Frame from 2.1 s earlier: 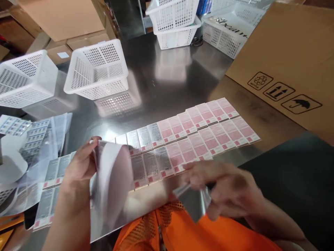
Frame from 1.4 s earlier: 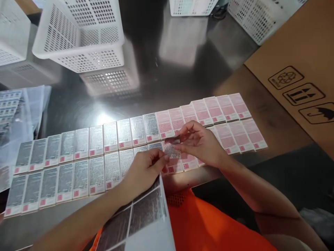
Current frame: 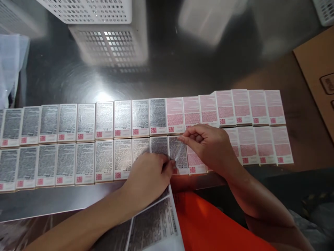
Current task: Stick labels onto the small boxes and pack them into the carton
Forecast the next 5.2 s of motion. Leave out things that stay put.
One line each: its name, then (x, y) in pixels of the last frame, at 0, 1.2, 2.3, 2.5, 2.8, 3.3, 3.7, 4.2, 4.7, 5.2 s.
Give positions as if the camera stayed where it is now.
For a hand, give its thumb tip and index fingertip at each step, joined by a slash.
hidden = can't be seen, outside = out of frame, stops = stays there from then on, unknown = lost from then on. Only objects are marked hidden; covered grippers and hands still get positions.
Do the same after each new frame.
white label backing sheet: (151, 224) (128, 228) (145, 198) (147, 194) (148, 192) (154, 194) (159, 194) (136, 156) (125, 198) (141, 188)
transparent printed label: hidden hidden hidden hidden hidden hidden hidden hidden (199, 105) (185, 108)
left hand: (171, 160)/(168, 178) (124, 112)/(122, 128) (140, 161)/(130, 157) (141, 163)/(132, 159) (141, 159)/(133, 154) (143, 159)/(134, 153) (137, 164)/(133, 143) (112, 103)/(107, 92) (188, 125)/(177, 132) (177, 121)/(171, 138)
right hand: (179, 136)/(185, 140) (197, 176)/(201, 158) (176, 163)/(173, 162) (175, 161)/(177, 165) (183, 158)/(179, 169) (187, 162)/(186, 159) (190, 159)/(182, 162) outside (200, 104)/(213, 91) (186, 92)/(193, 95)

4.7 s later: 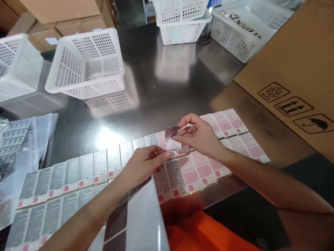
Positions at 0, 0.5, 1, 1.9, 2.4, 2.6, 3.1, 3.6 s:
white label backing sheet: (137, 220) (147, 211) (149, 203) (148, 202) (150, 202) (150, 203) (143, 214) (146, 192)
transparent printed label: (173, 139) (168, 141) (164, 141) stops
left hand: (170, 152)/(167, 158) (165, 150)/(164, 164) (163, 149)/(161, 162) (162, 150)/(161, 161) (161, 150)/(159, 159) (161, 150)/(159, 159) (153, 146)/(148, 161) (146, 163)/(138, 142)
right hand: (173, 137)/(180, 127) (166, 129)/(172, 129) (163, 131)/(170, 120) (163, 132)/(170, 121) (163, 131)/(169, 121) (163, 133)/(168, 121) (169, 147)/(167, 135) (163, 168)/(157, 163)

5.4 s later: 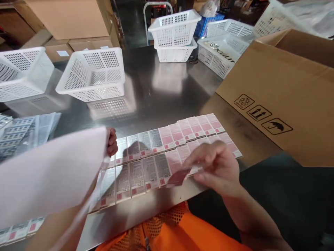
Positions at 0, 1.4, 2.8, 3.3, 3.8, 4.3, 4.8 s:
white label backing sheet: hidden (172, 215) (171, 216) (158, 219) (149, 169) (130, 166) (125, 191)
transparent printed label: (178, 177) (174, 161) (174, 160) (173, 156) stops
right hand: (195, 176)/(205, 163) (171, 151)/(177, 154) (173, 151)/(176, 143) (182, 174)/(179, 155) (160, 169)/(160, 142) (146, 179)/(149, 147) (140, 174)/(143, 161)

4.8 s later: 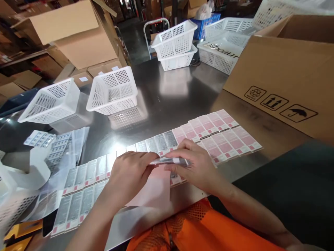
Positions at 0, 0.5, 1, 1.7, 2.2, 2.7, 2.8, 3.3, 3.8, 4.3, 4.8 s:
white label backing sheet: (154, 181) (159, 186) (156, 185) (167, 179) (161, 177) (158, 175) (162, 175) (173, 170) (178, 169) stops
transparent printed label: hidden hidden hidden hidden (165, 155) (182, 121) (182, 122) (179, 124) (178, 130) stops
left hand: (150, 160)/(155, 159) (155, 159)/(153, 163) (155, 157)/(156, 163) (165, 135)/(167, 139) (158, 139)/(159, 142) (176, 136)/(173, 148) (179, 137)/(178, 146) (179, 137)/(179, 147) (179, 141)/(179, 149) stops
right hand: (165, 166)/(165, 155) (166, 161)/(169, 159) (173, 154)/(171, 157) (174, 148)/(166, 151) (180, 174)/(177, 178) (183, 126)/(187, 115) (183, 128)/(185, 117) (180, 128)/(181, 121) (178, 127)/(180, 129) stops

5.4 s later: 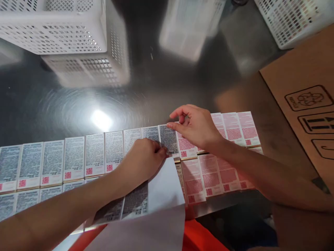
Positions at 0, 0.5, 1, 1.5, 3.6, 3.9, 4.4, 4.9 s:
white label backing sheet: (149, 209) outside outside outside outside outside outside outside
left hand: (165, 149)/(158, 164) (151, 157)/(134, 181) (104, 211)/(88, 142) outside outside outside outside outside
right hand: (168, 123)/(171, 118) (179, 161)/(178, 135) (165, 201)/(167, 173) outside/(137, 242) (118, 237)/(101, 210) (109, 214)/(93, 190) (22, 227)/(4, 183) outside

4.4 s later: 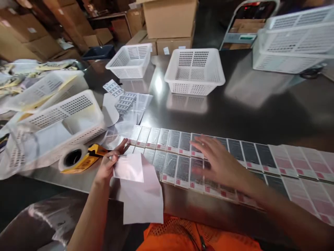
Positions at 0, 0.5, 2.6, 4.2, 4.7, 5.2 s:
white label backing sheet: (140, 187) (128, 218) (87, 175) (93, 234) (115, 232) (99, 244)
pair of small pink boxes: (132, 144) (128, 145) (112, 143) stops
pair of small pink boxes: (141, 146) (141, 146) (108, 131) (124, 146) stops
pair of small pink boxes: (151, 149) (151, 149) (151, 149) (151, 149) (150, 150) (134, 150)
left hand: (115, 155)/(115, 163) (118, 173)/(118, 172) (91, 145)/(98, 147) (111, 175)/(117, 171) (129, 179)/(138, 173) (113, 189)/(121, 178)
right hand: (192, 170)/(190, 144) (135, 129)/(135, 126) (119, 132)/(108, 124) (128, 129)/(139, 129) (154, 132)/(157, 131) (140, 126)/(146, 124)

